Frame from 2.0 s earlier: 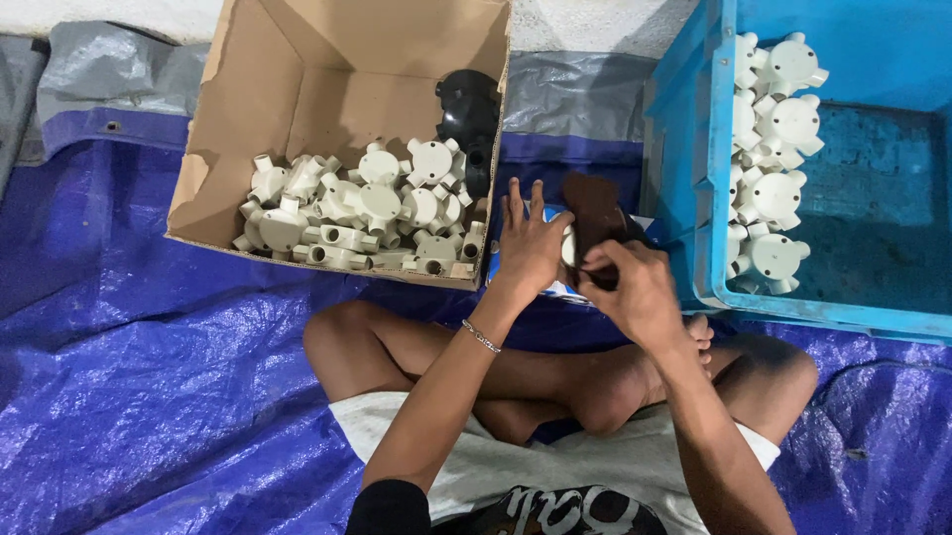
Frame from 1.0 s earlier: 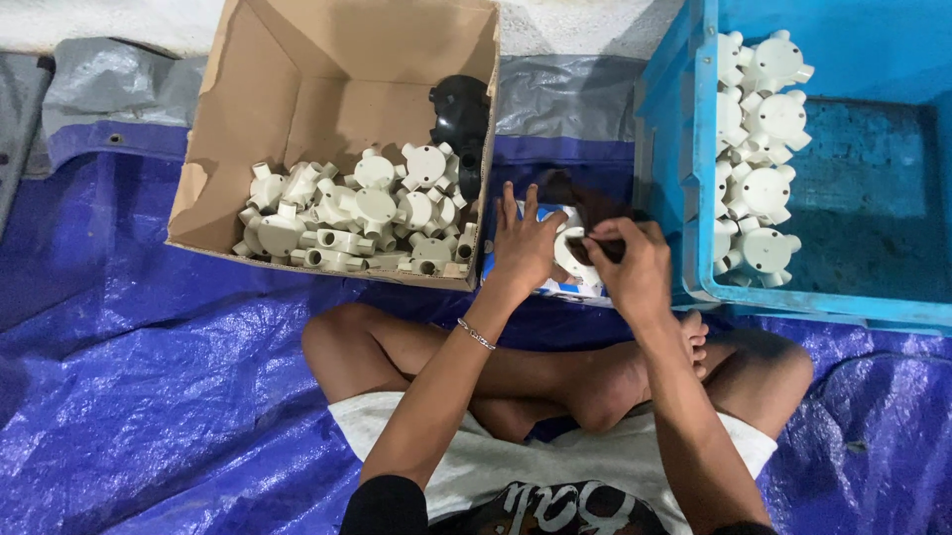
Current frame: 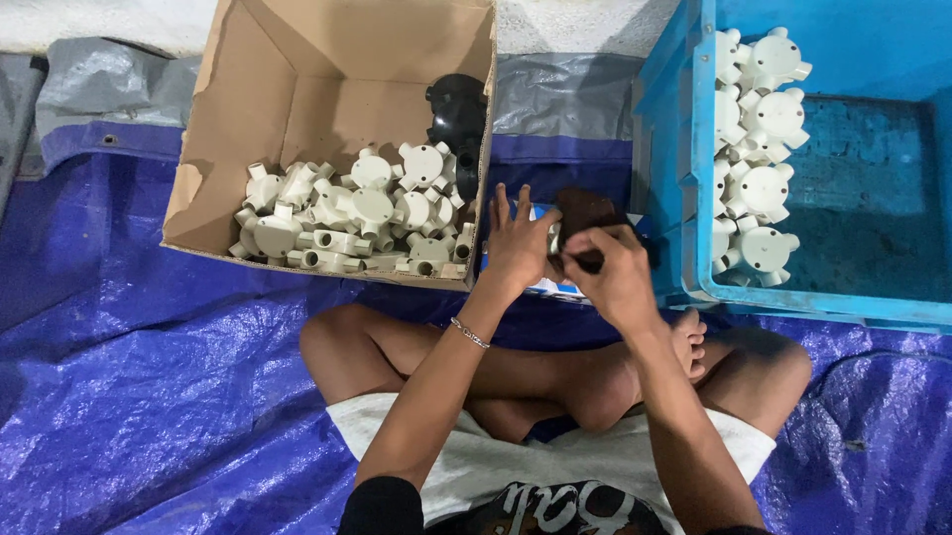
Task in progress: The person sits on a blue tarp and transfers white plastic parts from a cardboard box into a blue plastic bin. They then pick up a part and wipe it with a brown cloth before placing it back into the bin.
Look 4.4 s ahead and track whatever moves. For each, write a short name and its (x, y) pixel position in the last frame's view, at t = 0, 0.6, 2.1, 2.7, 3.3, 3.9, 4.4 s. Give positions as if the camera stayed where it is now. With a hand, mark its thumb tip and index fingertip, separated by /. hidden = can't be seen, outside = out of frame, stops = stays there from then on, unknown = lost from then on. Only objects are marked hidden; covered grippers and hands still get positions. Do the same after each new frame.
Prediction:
white plastic junction box: (556, 247) (571, 253) (558, 246) (575, 255) (568, 240) (556, 238) (560, 248)
brown cloth: (586, 220) (592, 219) (584, 225) (617, 249) (596, 240) (600, 229) (597, 223)
left hand: (555, 280)/(559, 217) (564, 285)/(562, 218) (551, 267)/(558, 219) (564, 283)/(556, 223) (572, 248)/(561, 239) (555, 255)/(528, 234) (558, 280)/(552, 222)
right hand: (567, 265)/(570, 247) (587, 240)/(594, 228) (565, 258)/(559, 237) (645, 240)/(621, 222) (615, 226)/(599, 210) (578, 269)/(579, 240) (566, 240)/(567, 228)

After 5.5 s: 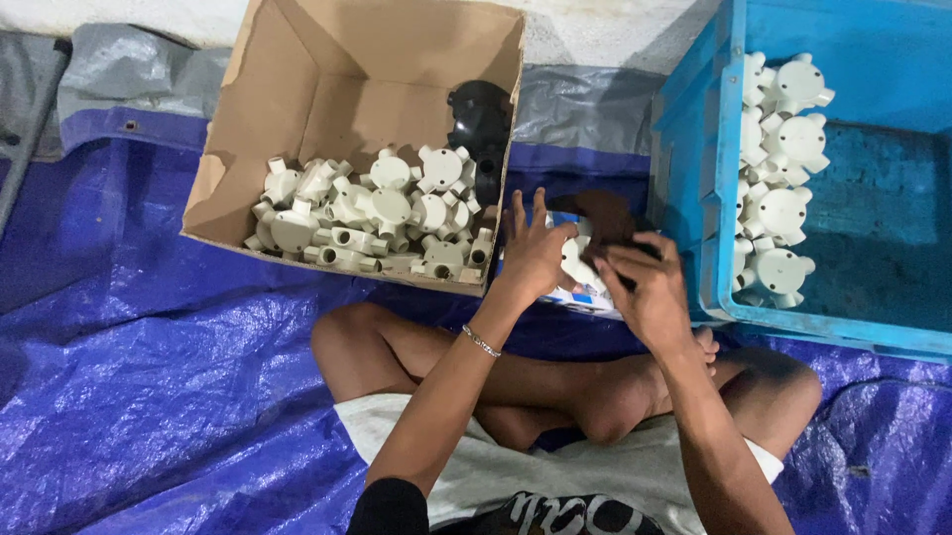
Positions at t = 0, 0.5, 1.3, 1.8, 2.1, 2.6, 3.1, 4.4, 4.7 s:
brown cloth: (604, 223) (607, 232) (611, 232) (608, 231) (605, 227) (609, 232) (627, 238) (618, 228) (619, 234)
left hand: (575, 292)/(576, 237) (573, 291)/(576, 237) (571, 290)/(576, 237) (569, 287)/(575, 237) (578, 294)/(576, 236) (586, 278)/(585, 206) (591, 279)/(584, 242) (593, 277)/(586, 252) (599, 281)/(591, 254)
right hand: (598, 263)/(599, 265) (578, 266)/(578, 264) (600, 266)/(592, 253) (594, 260)/(583, 250) (594, 279)/(587, 267) (598, 293)/(607, 261) (631, 268)/(633, 251) (604, 248)/(599, 235) (615, 276)/(608, 257)

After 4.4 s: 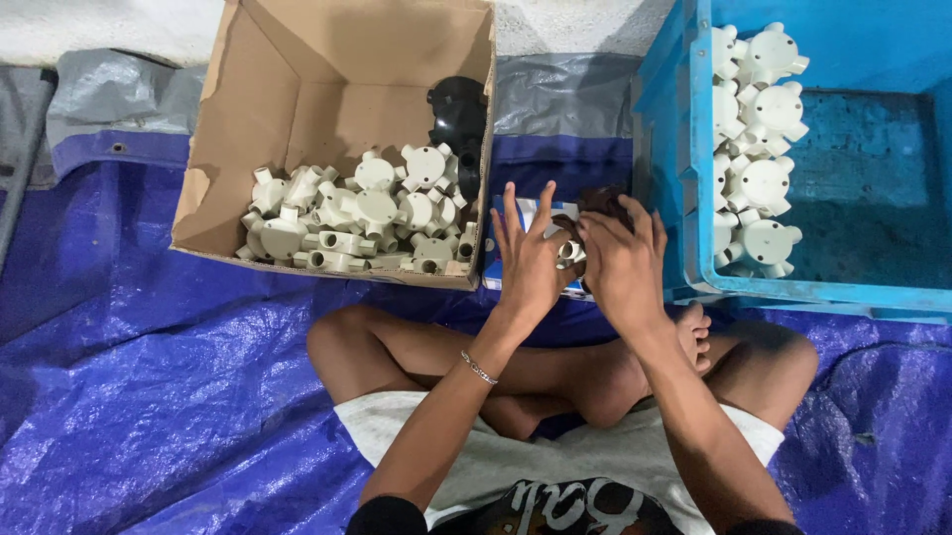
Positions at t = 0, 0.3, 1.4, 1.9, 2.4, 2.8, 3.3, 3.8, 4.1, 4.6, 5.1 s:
brown cloth: (598, 211) (599, 217) (606, 227) (591, 223) (588, 220) (599, 223) (596, 219) (615, 228) (605, 228) (597, 225) (585, 214)
left hand: (579, 263)/(571, 238) (586, 266)/(576, 240) (588, 262)/(566, 237) (584, 273)/(571, 243) (586, 270)/(574, 240) (585, 263)/(566, 241) (580, 266)/(557, 240) (587, 259)/(562, 240) (575, 275)/(558, 256) (593, 276)/(583, 247) (590, 267)/(579, 238)
right hand: (586, 232)/(580, 220) (598, 259)/(590, 241) (663, 252)/(652, 231) (636, 235)/(620, 229) (605, 229)/(600, 228) (589, 269)/(591, 244) (561, 274)/(581, 241) (648, 257)/(650, 251) (617, 253)/(612, 258) (612, 255)/(605, 251) (603, 214)/(598, 214)

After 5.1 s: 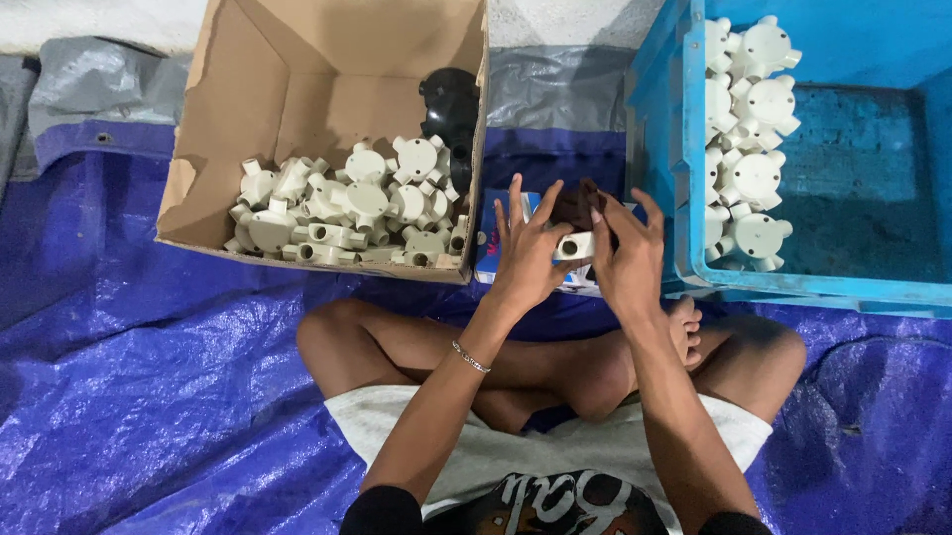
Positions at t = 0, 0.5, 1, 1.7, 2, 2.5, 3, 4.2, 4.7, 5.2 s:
white plastic junction box: (574, 245) (571, 243) (553, 239) (552, 240) (565, 242) (560, 236) (562, 242) (568, 229) (562, 236) (545, 253)
left hand: (582, 262)/(572, 233) (580, 263)/(573, 235) (570, 256)/(559, 230) (569, 252)/(552, 230) (579, 260)/(569, 233) (574, 254)/(563, 228) (577, 254)/(562, 232) (587, 246)/(566, 225) (564, 251)/(570, 221) (548, 289)/(530, 219)
right hand: (595, 209)/(590, 209) (599, 251)/(591, 247) (601, 263)/(586, 263) (610, 250)/(594, 246) (616, 250)/(599, 253) (588, 251)/(581, 236) (584, 239)/(581, 244) (606, 228)/(599, 243) (607, 249)/(600, 237) (589, 244)/(580, 242)

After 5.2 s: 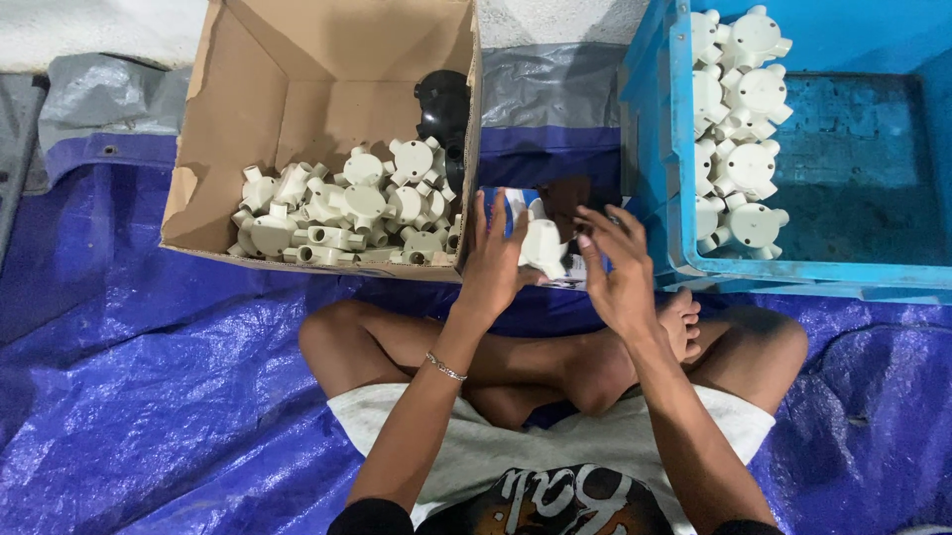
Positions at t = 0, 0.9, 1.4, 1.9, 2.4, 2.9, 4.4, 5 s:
white plastic junction box: (541, 247) (554, 252) (567, 232) (749, 150) (762, 153) (747, 160) (749, 141) (717, 145)
left hand: (545, 282)/(525, 213) (546, 282)/(541, 225) (558, 263)/(543, 202) (715, 188)/(712, 115) (710, 166)/(711, 153) (701, 166)/(694, 155) (712, 139)/(721, 116) (509, 116)/(512, 107)
right hand: (582, 236)/(574, 233) (582, 241)/(592, 228) (576, 280)/(584, 207) (745, 208)/(764, 118) (748, 196)/(751, 135) (712, 200)/(715, 148) (723, 168)/(750, 129) (538, 132)/(522, 108)

